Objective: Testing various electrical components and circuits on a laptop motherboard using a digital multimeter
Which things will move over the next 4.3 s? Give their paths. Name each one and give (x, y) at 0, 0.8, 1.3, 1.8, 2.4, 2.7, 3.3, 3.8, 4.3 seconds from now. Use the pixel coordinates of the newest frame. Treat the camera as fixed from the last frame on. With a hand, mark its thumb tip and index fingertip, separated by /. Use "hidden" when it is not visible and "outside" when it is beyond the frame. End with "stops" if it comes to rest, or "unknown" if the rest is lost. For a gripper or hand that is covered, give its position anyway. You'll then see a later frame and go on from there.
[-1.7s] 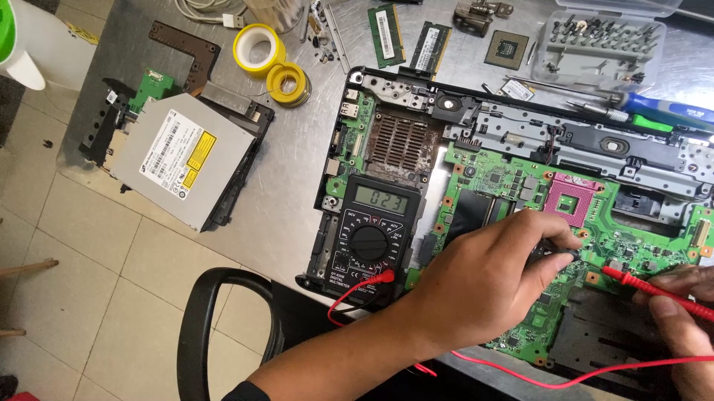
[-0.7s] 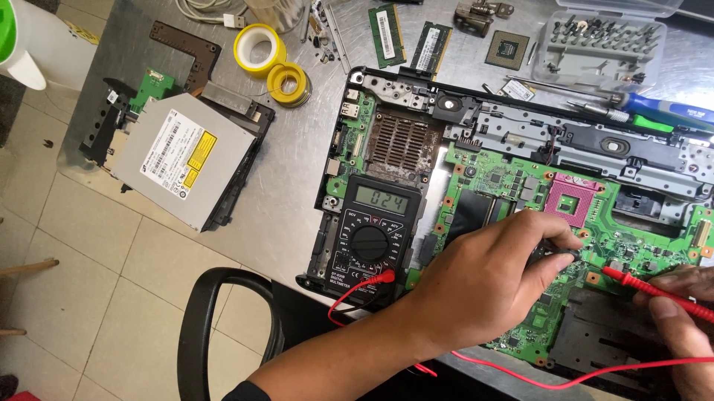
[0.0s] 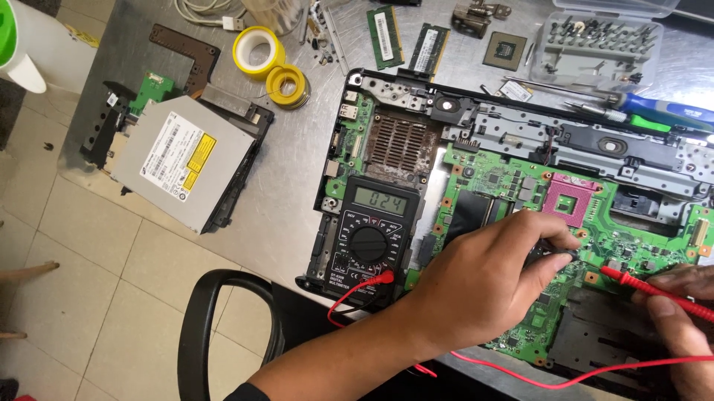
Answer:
red multimeter probe: (654, 292) (665, 288) (671, 281) (675, 271) (689, 248) (674, 249) (685, 252) stops
black multimeter probe: (549, 250) (567, 255) (568, 270) hidden hidden hidden (579, 291) hidden hidden
left hand: (563, 264)/(562, 237) (575, 266)/(583, 249) (574, 275)/(589, 267) (578, 284)/(602, 289) (572, 288)/(596, 299) (565, 288)/(595, 296) (572, 287)/(597, 297) (580, 287)/(596, 296) (578, 287)/(595, 297)
right hand: (659, 298)/(670, 288) (659, 294)/(702, 297) (661, 289)/(712, 267) (670, 272)/outside (669, 250)/(690, 198) (660, 257)/(699, 202) (663, 253)/outside (661, 254)/(710, 199) (660, 255)/(706, 200)

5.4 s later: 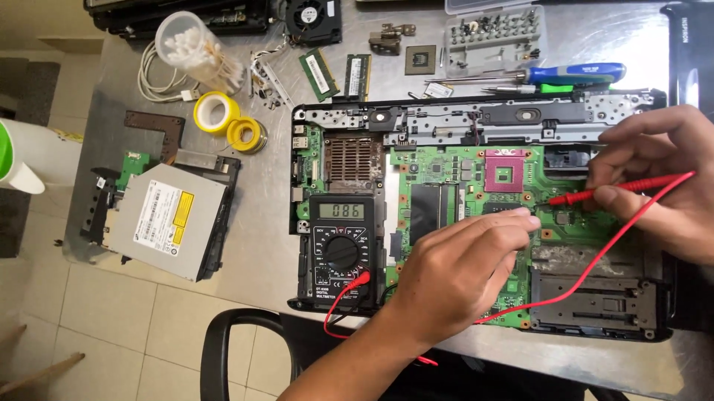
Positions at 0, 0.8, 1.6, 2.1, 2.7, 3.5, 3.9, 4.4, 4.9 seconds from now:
red multimeter probe: (605, 193) (606, 191) (606, 191) (606, 191) (607, 191) (663, 165) (685, 164) (644, 222) (605, 258)
black multimeter probe: hidden hidden hidden hidden hidden (492, 244) (507, 225) (513, 232) (511, 229)
left hand: (510, 243)/(526, 240) (514, 243)/(525, 241) (514, 242)/(525, 241) (514, 244)/(524, 242) (512, 244)/(525, 242) (514, 241)/(518, 230) (515, 233)/(513, 230) (524, 240)/(516, 230) (521, 235)/(510, 225)
right hand: (597, 191)/(616, 136) (599, 191)/(619, 136) (600, 187)/(620, 132) (602, 190)/(618, 133) (600, 189)/(620, 134) (647, 167)/outside (669, 177)/outside (659, 205)/(640, 167) (602, 290)/(629, 235)

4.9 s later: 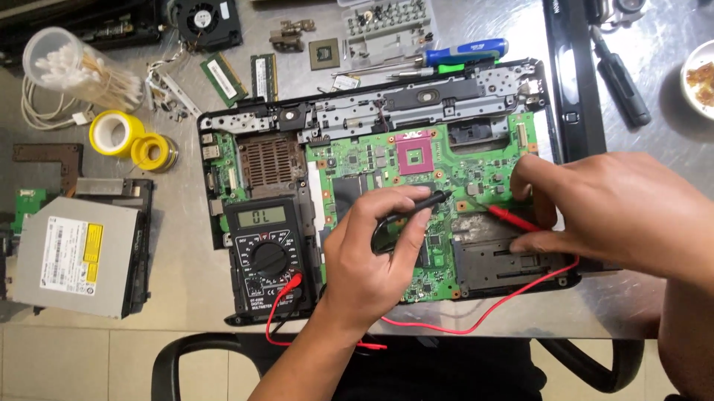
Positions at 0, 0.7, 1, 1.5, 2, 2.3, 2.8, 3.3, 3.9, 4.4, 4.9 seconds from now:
red multimeter probe: (518, 221) (528, 281) (549, 310) (486, 321) (459, 309) (458, 313) (455, 297) (453, 289) (454, 285) (446, 268) (428, 242)
black multimeter probe: (413, 209) (359, 373) (347, 384) (345, 374) (366, 342) (371, 343) (388, 334) (392, 338) (391, 339) (392, 338) (386, 326)
left hand: (424, 213)/(410, 206) (351, 389)/(317, 376) (345, 396)/(319, 392) (359, 378)/(341, 372) (379, 337)/(371, 331) (382, 339)/(375, 335) (384, 344)/(389, 345) (381, 370)/(397, 356) (383, 368)/(397, 362) (390, 365)/(400, 364) (385, 351)/(396, 362)
right hand: (519, 251)/(534, 196) (530, 308)/(504, 279) (539, 331)/(491, 297) (462, 313)/(472, 313) (444, 303)/(456, 300) (442, 307)/(452, 305) (444, 296)/(463, 287) (439, 291)/(461, 278) (441, 286)/(461, 276) (433, 275)/(448, 258) (422, 244)/(427, 241)

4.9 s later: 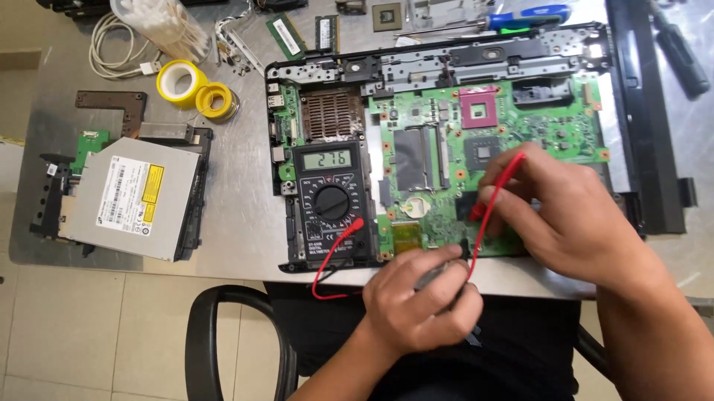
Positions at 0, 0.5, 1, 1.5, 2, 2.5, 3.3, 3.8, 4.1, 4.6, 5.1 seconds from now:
black multimeter probe: (464, 256) (453, 241) (454, 243) (458, 248) (460, 249) (458, 257) stops
left hand: (464, 279)/(474, 292) (455, 267)/(467, 281) (455, 269)/(468, 283) (456, 275)/(470, 286) (457, 275)/(472, 286) (454, 283)/(472, 289) stops

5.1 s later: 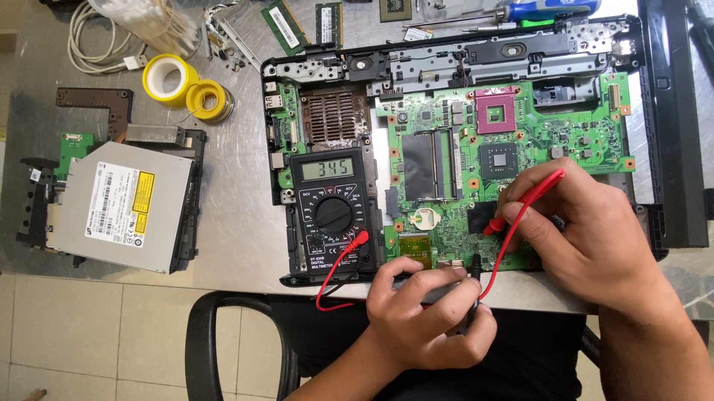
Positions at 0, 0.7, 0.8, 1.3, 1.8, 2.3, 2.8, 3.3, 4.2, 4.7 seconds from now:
red multimeter probe: (518, 205) (517, 205) (518, 205) (517, 205) (518, 206) (518, 206) (518, 205) (520, 206) (567, 193) (586, 187)
black multimeter probe: (474, 278) (474, 279) (474, 279) (475, 279) (475, 279) (474, 279) (474, 279) (471, 279) (449, 307) (474, 302)
left hand: (466, 303)/(488, 315) (463, 303)/(487, 313) (466, 303)/(487, 313) (467, 301)/(486, 316) (464, 301)/(486, 315) (464, 303)/(486, 315) (465, 304)/(486, 315) (463, 304)/(485, 316) (454, 336)/(462, 325) (473, 322)/(486, 325)
right hand: (510, 207)/(513, 198) (511, 208)/(514, 199) (510, 207)/(514, 200) (511, 208)/(514, 199) (510, 208)/(514, 199) (511, 208)/(514, 199) (511, 208)/(514, 199) (512, 207)/(514, 198) (548, 182)/(551, 185) (532, 239)/(576, 186)

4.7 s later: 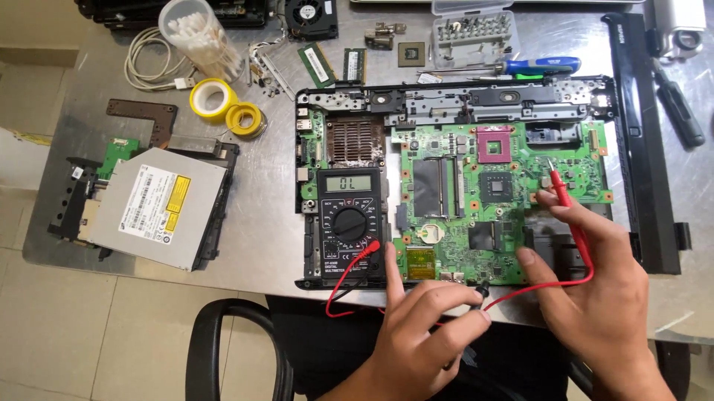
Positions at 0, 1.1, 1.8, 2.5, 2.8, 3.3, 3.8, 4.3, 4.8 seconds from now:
red multimeter probe: (568, 209) (619, 175) (639, 196) (551, 161) (544, 162) (553, 159) (574, 292) (532, 247) (512, 244)
black multimeter probe: (473, 301) (479, 317) outside (607, 384) (604, 379) (463, 344) (422, 315) (445, 299) (452, 292)
green laptop motherboard: (491, 190) (509, 191) (576, 205) (528, 200) (520, 200) (507, 188) stops
left hand: (472, 319)/(484, 320) (489, 320)/(482, 315) outside (615, 388)/(602, 381) (617, 387)/(600, 377) (448, 380)/(459, 363) (425, 328)/(418, 322) (438, 321)/(450, 312) (441, 314)/(450, 309)
right hand: (523, 253)/(559, 208) (567, 202)/(606, 168) (593, 216)/(610, 197) (537, 187)/(535, 176) (532, 183)/(526, 178) (546, 181)/(528, 170) (565, 312)/(541, 295) (531, 261)/(520, 237) (510, 259)/(526, 243)

